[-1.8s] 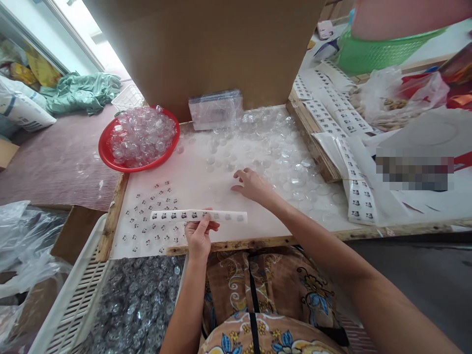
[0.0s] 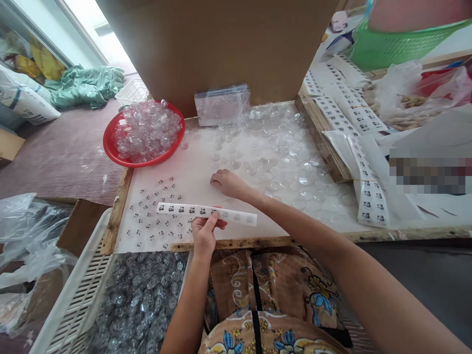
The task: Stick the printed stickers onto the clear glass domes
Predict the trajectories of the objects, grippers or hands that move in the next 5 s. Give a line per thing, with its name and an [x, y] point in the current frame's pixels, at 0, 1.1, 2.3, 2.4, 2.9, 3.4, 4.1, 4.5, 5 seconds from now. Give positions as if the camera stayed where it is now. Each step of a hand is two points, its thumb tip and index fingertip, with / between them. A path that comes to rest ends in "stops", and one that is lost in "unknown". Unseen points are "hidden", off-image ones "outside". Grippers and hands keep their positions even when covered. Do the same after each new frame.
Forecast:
white sticker backing strip: [206, 212] [215, 215] [213, 212] [213, 210] [219, 220] [219, 228] [216, 214] [221, 213] [229, 218]
small printed sticker: [162, 207] [172, 206] [170, 204] [170, 203] [174, 200] [176, 198] [174, 199] [186, 208] [188, 205]
left hand: [217, 213]/[220, 209] [214, 211]/[219, 209] [211, 209]/[204, 196] [209, 209]/[204, 196] [203, 211]/[212, 207] [203, 213]/[213, 212] [205, 211]/[205, 197] [208, 208]/[215, 203] [209, 209]/[216, 206]
right hand: [215, 182]/[213, 185] [233, 177]/[235, 179] [217, 185]/[215, 182] [213, 205]/[213, 202] [227, 190]/[231, 191] [230, 203]/[230, 203] [210, 213]/[208, 207] [225, 215]/[220, 214] [234, 181]/[237, 182]

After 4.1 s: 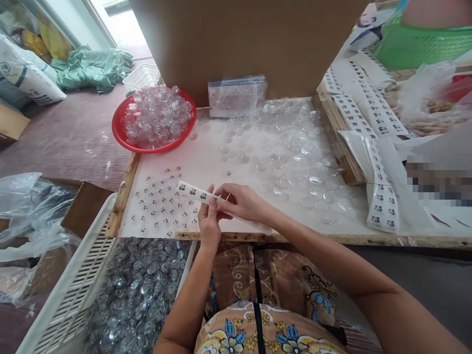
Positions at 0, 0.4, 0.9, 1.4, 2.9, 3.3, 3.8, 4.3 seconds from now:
white sticker backing strip: [223, 206] [229, 205] [236, 210] [237, 210] [233, 204] [239, 209] stops
small printed sticker: [182, 187] [194, 197] [196, 194] [195, 195] [203, 195] stops
left hand: [214, 201]/[213, 187] [216, 198]/[223, 195] [217, 199]/[224, 197] [216, 199]/[222, 195] stops
right hand: [218, 203]/[216, 198] [233, 206]/[228, 206] [243, 174]/[245, 176] [240, 179]/[238, 178] [232, 196]/[231, 199] [258, 180]/[261, 182] [256, 183]/[255, 184] [240, 186]/[240, 171]

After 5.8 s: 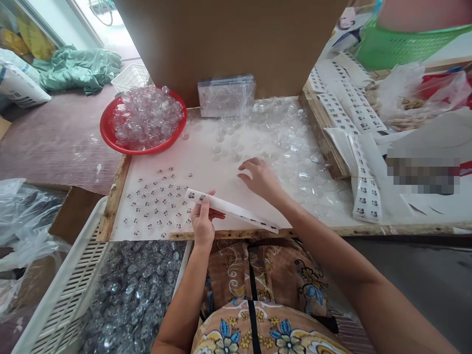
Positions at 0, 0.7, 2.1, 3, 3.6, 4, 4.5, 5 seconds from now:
white sticker backing strip: [232, 209] [232, 208] [233, 226] [233, 226] [236, 217] [236, 216] [214, 203] [240, 231]
small printed sticker: [202, 198] [202, 197] hidden hidden [205, 198] [210, 195] [211, 199] [242, 184]
small printed sticker: [191, 195] [191, 194] [186, 197] [188, 195] [194, 193] [200, 189] [202, 193] [197, 195]
left hand: [206, 198]/[213, 193] [206, 198]/[214, 192] [200, 203]/[208, 201] [201, 202]/[210, 200] [210, 200]/[217, 195] [223, 207]/[222, 200] [229, 210]/[223, 211] [223, 216]/[224, 207]
right hand: [243, 173]/[240, 171] [244, 190]/[241, 187] [250, 193]/[246, 189] [272, 195]/[265, 192] [238, 197]/[236, 193] [219, 194]/[215, 194] [215, 197]/[215, 202] [244, 182]/[247, 184]

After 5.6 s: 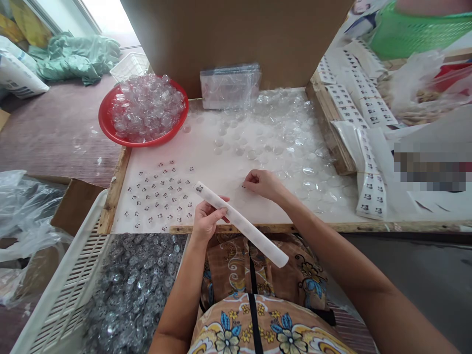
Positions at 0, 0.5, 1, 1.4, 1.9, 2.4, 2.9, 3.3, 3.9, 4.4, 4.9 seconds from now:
small printed sticker: [199, 188] [201, 187] [207, 186] [239, 153] [243, 170] [240, 172] [241, 170] [241, 169] [242, 168] [236, 171] [236, 171]
right hand: [246, 184]/[247, 185] [250, 182]/[248, 174] [209, 186]/[209, 185] [240, 157]/[242, 159] [246, 169]/[247, 170] [244, 170]/[244, 171] [247, 170]/[242, 172] [245, 168]/[242, 168] [245, 167]/[246, 168] [239, 170]/[241, 171] [239, 171]/[240, 171]

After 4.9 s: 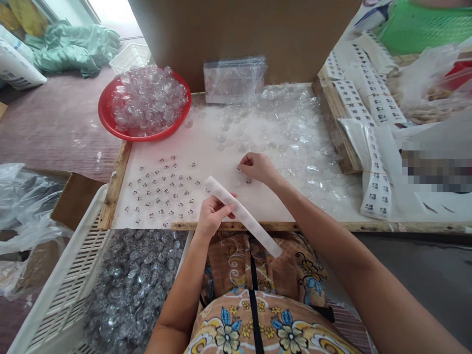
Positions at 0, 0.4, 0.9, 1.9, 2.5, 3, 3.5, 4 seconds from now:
white sticker backing strip: [243, 215] [243, 216] [243, 215] [243, 216] [243, 215] [245, 221] [190, 157] [197, 184]
small printed sticker: [238, 168] [238, 168] [237, 166] hidden [220, 164] [220, 164] hidden hidden
left hand: [234, 205]/[235, 196] [234, 205]/[235, 197] [235, 205]/[236, 196] [234, 204]/[235, 196] [235, 205]/[236, 196] [231, 203]/[232, 197] [217, 192]/[231, 203] [219, 189]/[221, 184]
right hand: [242, 168]/[242, 168] [242, 168]/[242, 168] [241, 165]/[239, 166] [245, 166]/[242, 162] [231, 167]/[228, 158] [227, 174]/[215, 169] [234, 185]/[237, 190] [230, 191]/[233, 192]

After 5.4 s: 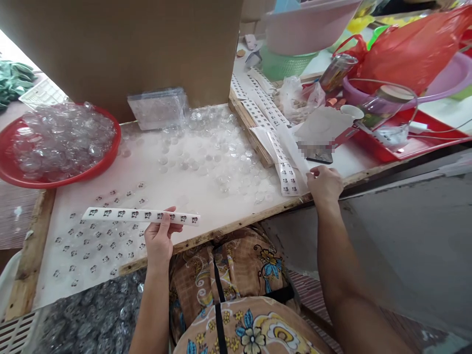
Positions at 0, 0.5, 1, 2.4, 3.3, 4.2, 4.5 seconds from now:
white sticker backing strip: [142, 215] [143, 215] [146, 218] [118, 237] [123, 233] [120, 237] [120, 237]
left hand: [168, 215]/[173, 210] [169, 214]/[173, 209] [169, 215]/[174, 211] [142, 220]/[146, 216] [149, 219]/[148, 211] stops
right hand: [310, 173]/[312, 172] [306, 171]/[313, 168] [303, 172]/[317, 164] [183, 200]/[185, 200] [183, 188]/[178, 189] [183, 211]/[185, 211] [184, 212]/[185, 212]

